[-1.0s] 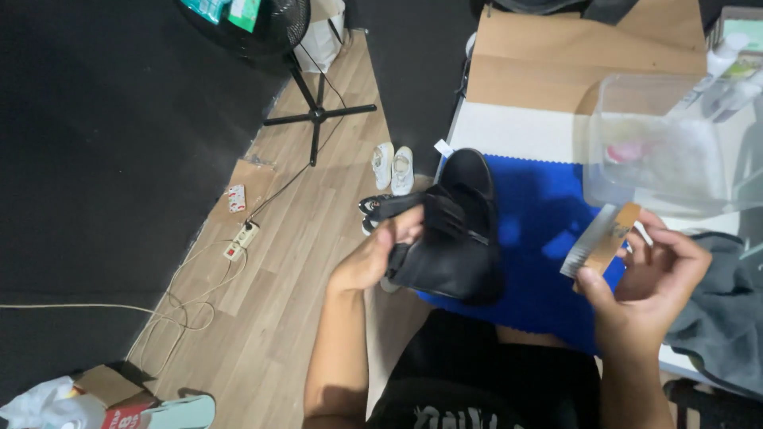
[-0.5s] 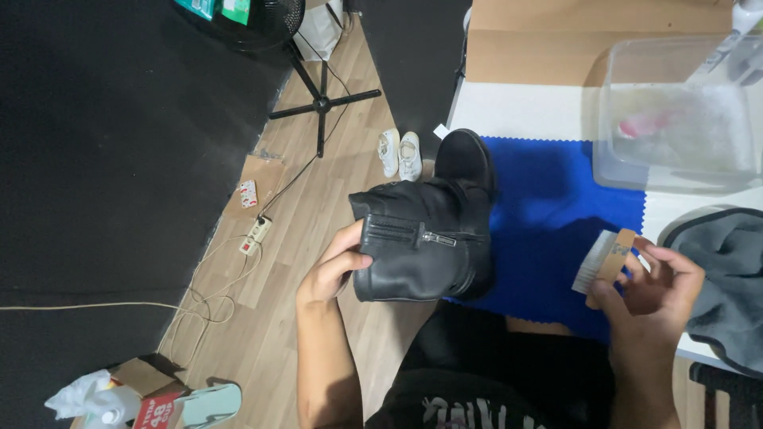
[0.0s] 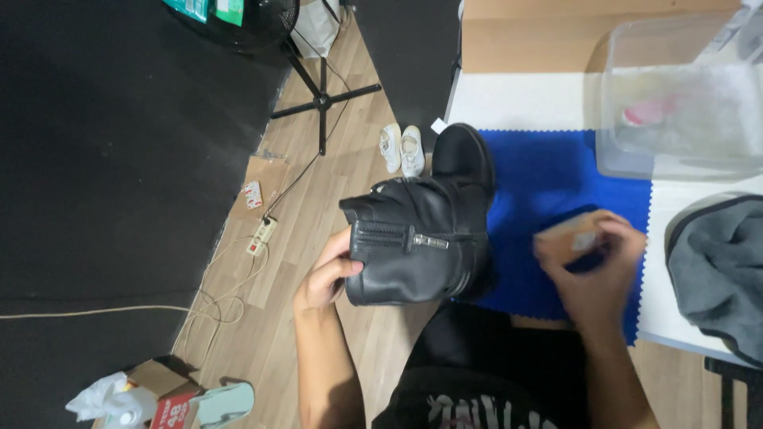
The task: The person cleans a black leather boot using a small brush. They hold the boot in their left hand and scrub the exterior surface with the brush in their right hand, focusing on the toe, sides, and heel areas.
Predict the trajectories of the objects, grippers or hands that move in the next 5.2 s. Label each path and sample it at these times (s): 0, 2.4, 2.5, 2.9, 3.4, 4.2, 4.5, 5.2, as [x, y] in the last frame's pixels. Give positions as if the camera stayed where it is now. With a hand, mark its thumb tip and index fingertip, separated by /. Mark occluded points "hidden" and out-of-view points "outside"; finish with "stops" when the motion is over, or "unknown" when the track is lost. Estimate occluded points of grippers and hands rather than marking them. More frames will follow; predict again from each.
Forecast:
black leather boot: [427, 234] hidden hidden [287, 150] [393, 209] [545, 191] [541, 181] [516, 161]
small wooden brush: [575, 238] [405, 253] [399, 267] [448, 157] [575, 212] [606, 269] [544, 285] [537, 278]
right hand: [535, 256]/[586, 231] [398, 274]/[407, 223] [397, 287]/[402, 234] [458, 144]/[464, 147] [598, 226]/[613, 191] [563, 293]/[636, 262] [514, 309]/[549, 251] [515, 300]/[557, 230]

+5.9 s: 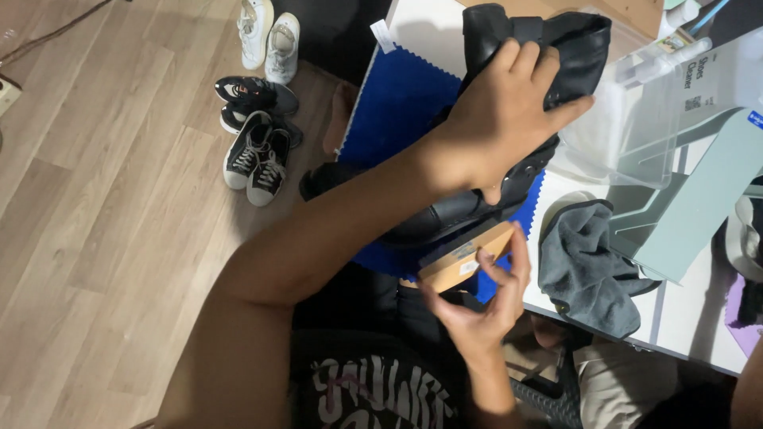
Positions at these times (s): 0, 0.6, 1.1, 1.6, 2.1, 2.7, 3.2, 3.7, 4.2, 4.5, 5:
small wooden brush: [467, 256] [446, 251] [416, 273] [413, 272] [419, 266] [423, 262] [409, 275] [411, 279] [417, 277] [434, 267] [419, 274]
left hand: [484, 196]/[590, 93] [501, 176]/[590, 89] [484, 195]/[591, 88] [486, 198]/[587, 92] [485, 194]/[583, 91] [482, 198]/[581, 89] [483, 201]/[583, 90] [478, 195]/[578, 87] stops
right hand: [422, 279]/[482, 256] [402, 281]/[450, 253] [389, 306]/[434, 259] [387, 307]/[433, 256] [394, 297]/[443, 245] [389, 295]/[432, 256] [388, 306]/[426, 261] [400, 311]/[433, 264] [408, 316]/[430, 267] [407, 313]/[433, 270] [398, 304]/[426, 262]

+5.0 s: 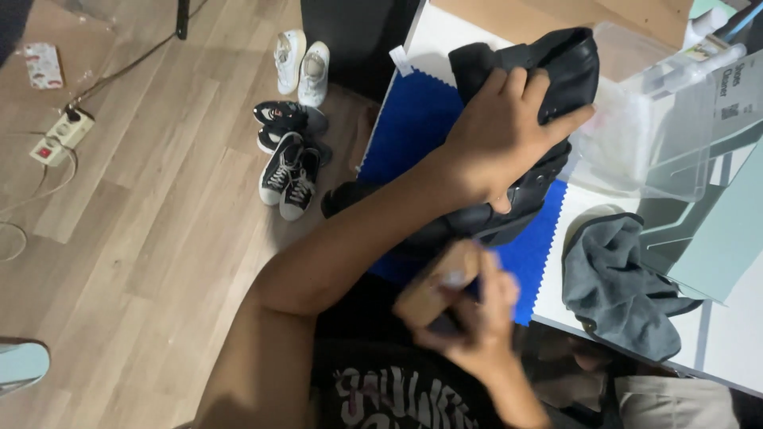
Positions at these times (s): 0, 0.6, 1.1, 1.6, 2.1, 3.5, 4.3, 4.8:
small wooden brush: [436, 284] [475, 256] [414, 313] [457, 267] [514, 239] [526, 245] [503, 257] [535, 232]
left hand: [497, 206]/[592, 100] [500, 203]/[593, 101] [496, 205]/[588, 101] [500, 204]/[593, 97] [500, 201]/[588, 98] [499, 215]/[590, 110] [507, 212]/[598, 114] [527, 163]/[592, 104]
right hand: [416, 313]/[443, 272] [437, 316]/[462, 265] [405, 357]/[425, 313] [434, 288]/[477, 268] [465, 258]/[509, 243] [515, 278]/[544, 242] [480, 273]/[529, 249] [490, 257]/[530, 240]

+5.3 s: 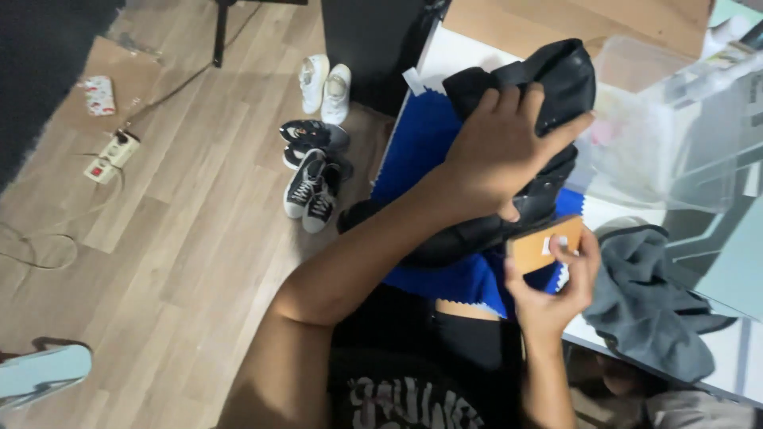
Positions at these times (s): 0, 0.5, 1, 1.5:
small wooden brush: [545, 244] [529, 250] [504, 259] [524, 246]
right hand: [496, 264]/[541, 249] [489, 282]/[529, 249] [489, 284]/[537, 247] [485, 259]/[528, 243]

